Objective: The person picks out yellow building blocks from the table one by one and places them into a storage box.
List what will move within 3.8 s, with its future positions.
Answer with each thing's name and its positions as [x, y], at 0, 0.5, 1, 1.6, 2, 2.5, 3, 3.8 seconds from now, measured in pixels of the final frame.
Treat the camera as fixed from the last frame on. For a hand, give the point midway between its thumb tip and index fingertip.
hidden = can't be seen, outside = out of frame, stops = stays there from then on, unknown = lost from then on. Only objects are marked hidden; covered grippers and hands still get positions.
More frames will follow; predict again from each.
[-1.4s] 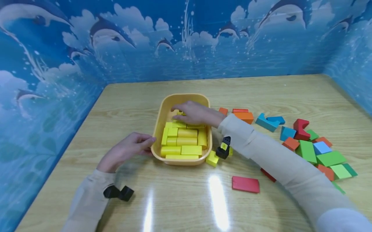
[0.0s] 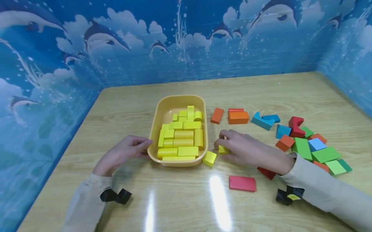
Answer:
small yellow cube: [223, 149] [202, 111] [176, 105] [172, 113] stops
yellow cube block: [209, 159] [209, 159] [209, 159] [209, 159] [209, 159] [208, 160] [211, 158] [190, 115]
right hand: [218, 153] [198, 117] [171, 108] [175, 112] [187, 123] [205, 159] [209, 160] [187, 120]

